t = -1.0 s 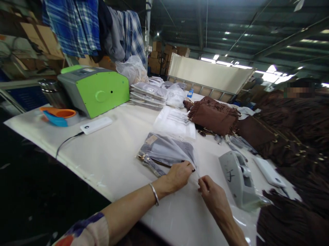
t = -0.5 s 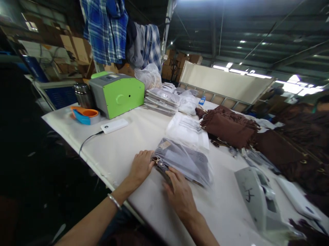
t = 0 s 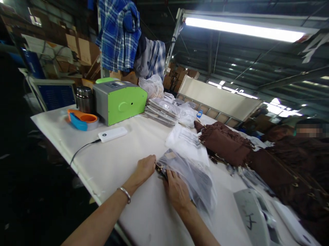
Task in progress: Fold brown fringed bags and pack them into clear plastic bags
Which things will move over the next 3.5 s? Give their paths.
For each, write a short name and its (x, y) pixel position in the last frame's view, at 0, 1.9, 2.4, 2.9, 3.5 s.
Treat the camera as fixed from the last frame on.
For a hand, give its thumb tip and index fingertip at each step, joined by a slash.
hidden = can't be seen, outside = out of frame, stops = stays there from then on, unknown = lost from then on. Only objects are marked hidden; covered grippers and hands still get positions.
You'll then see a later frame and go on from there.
clear plastic bag: (188, 178) (177, 183) (176, 186) (176, 185) (179, 196)
left hand: (153, 162)/(155, 162) (200, 203)/(206, 197) (157, 187)/(163, 183) (154, 192)/(155, 174) (154, 183)/(150, 187)

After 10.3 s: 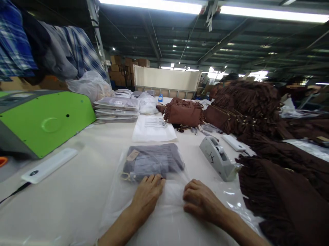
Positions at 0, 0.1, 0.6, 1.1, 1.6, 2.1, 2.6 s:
left hand: (158, 188)/(165, 181) (158, 190)/(163, 186) (142, 214)/(149, 207) (110, 201)/(108, 204) (104, 200)/(100, 205) (113, 189)/(106, 197) (95, 209)/(115, 201)
right hand: (184, 208)/(185, 204) (186, 205)/(190, 206) (161, 195)/(156, 190) (165, 200)/(158, 192) (185, 183)/(182, 182) (186, 182)/(194, 185) (199, 187)/(189, 182)

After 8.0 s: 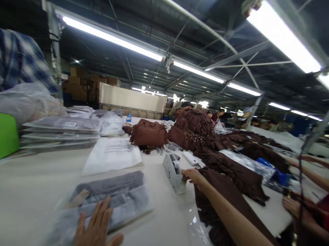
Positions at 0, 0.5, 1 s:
folded brown fringed bag with tag: (107, 198) (109, 201) (112, 203)
right hand: (181, 170)/(182, 174) (184, 167)/(185, 171) (182, 191)/(188, 197)

